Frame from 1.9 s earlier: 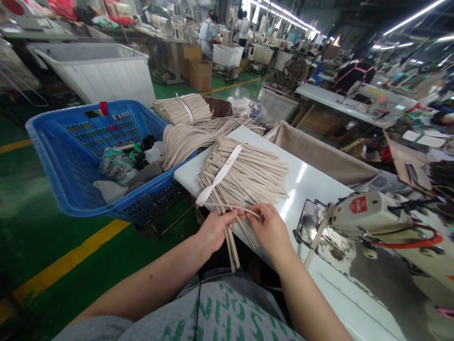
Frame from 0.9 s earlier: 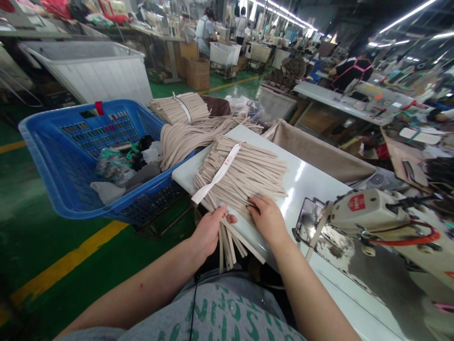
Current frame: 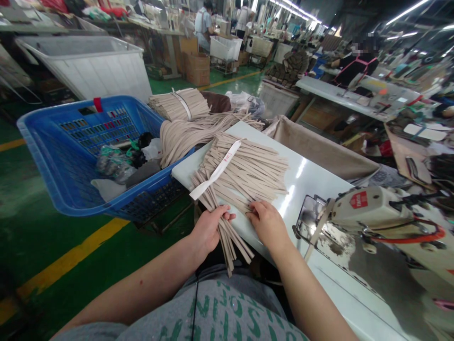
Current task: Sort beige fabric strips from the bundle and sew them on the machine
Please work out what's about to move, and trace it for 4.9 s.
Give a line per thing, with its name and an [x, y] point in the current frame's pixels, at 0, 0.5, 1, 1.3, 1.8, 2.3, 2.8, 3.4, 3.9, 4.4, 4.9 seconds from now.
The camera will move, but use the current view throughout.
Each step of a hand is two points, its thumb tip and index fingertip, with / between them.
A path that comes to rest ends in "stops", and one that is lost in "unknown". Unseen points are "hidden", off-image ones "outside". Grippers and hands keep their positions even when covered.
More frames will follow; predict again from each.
right hand: [251, 213]/[250, 210] [245, 216]/[244, 220] [254, 208]/[251, 207] [247, 214]/[245, 216] [249, 213]/[248, 214] [247, 212]/[246, 207] [248, 216]/[248, 216] [247, 204]/[246, 200] [249, 204]/[249, 205] [253, 198]/[253, 198] [251, 203]/[252, 205]

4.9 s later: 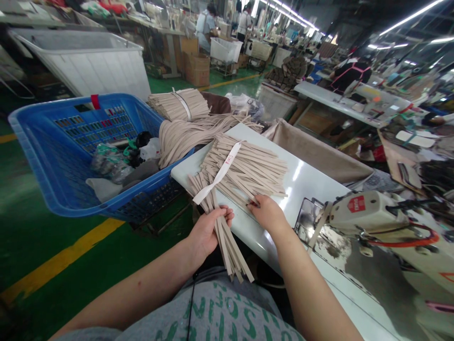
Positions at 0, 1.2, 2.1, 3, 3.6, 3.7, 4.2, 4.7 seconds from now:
right hand: [250, 205]/[251, 207] [247, 213]/[247, 213] [248, 199]/[245, 191] [247, 200]/[246, 203] [242, 201]/[243, 200] [242, 201]/[243, 201] [243, 199]/[241, 197] [242, 207]/[241, 206]

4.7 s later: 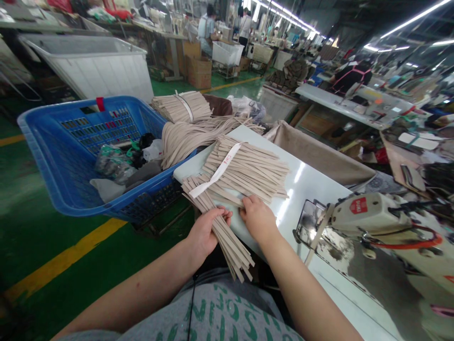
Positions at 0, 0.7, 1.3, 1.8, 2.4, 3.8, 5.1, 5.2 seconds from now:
right hand: [244, 208]/[243, 207] [245, 214]/[243, 214] [247, 204]/[247, 200] [247, 202]/[247, 208] [246, 210]/[247, 212] [248, 217]/[247, 215] [257, 191]/[260, 174] [258, 194]/[256, 181]

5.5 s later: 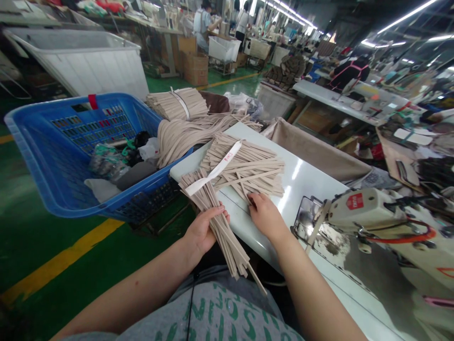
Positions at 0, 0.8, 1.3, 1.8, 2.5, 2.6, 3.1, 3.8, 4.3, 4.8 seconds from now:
right hand: [253, 205]/[248, 197] [254, 195]/[251, 179] [253, 188]/[249, 177] [252, 185]/[250, 183] [245, 196]/[246, 193] [246, 196]/[246, 194] [251, 190]/[252, 189] [246, 199]/[247, 196] [235, 208]/[236, 206] [226, 237]/[222, 209]

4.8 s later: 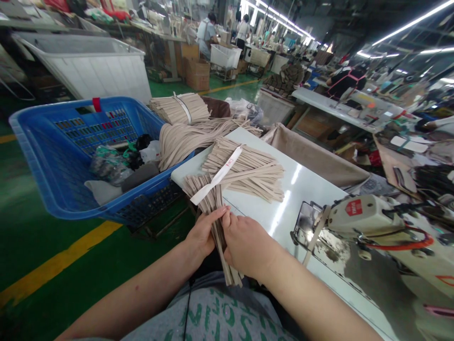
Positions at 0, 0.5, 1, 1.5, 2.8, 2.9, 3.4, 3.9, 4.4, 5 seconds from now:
right hand: [227, 242]/[223, 213] [261, 181]/[254, 171] [252, 201]/[249, 198] [249, 201]/[250, 196] [247, 203]/[247, 198] [249, 202]/[248, 201] [247, 197]/[250, 194] [252, 194]/[249, 195] [246, 194]/[247, 193] [253, 189]/[252, 186]

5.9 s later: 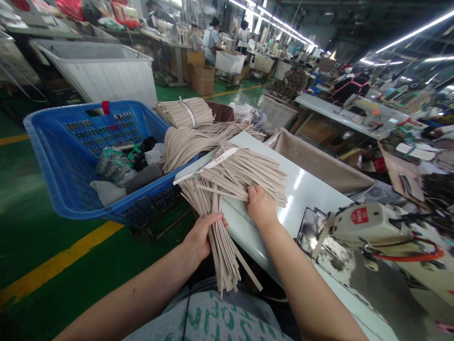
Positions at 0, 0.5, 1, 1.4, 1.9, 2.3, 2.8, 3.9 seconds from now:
bunch of beige fabric strips: [214, 228] [215, 228] [215, 229] [215, 229] [215, 229] [212, 224] [216, 221] [259, 233]
small bunch of beige fabric strips: hidden [253, 166] [249, 178] [252, 178] [241, 185] [259, 190] [272, 201] hidden
left hand: [222, 216]/[221, 213] [222, 216]/[221, 214] [222, 216]/[221, 213] [222, 216]/[222, 214] [222, 216]/[221, 213] [217, 211]/[217, 208] [222, 210]/[220, 205] [265, 230]/[263, 216]
right hand: [251, 197]/[248, 192] [257, 180]/[260, 176] [253, 189]/[254, 189] [253, 187]/[254, 186] [252, 202]/[251, 197] [263, 201]/[266, 208] [266, 216]/[266, 215] [268, 228]/[269, 221]

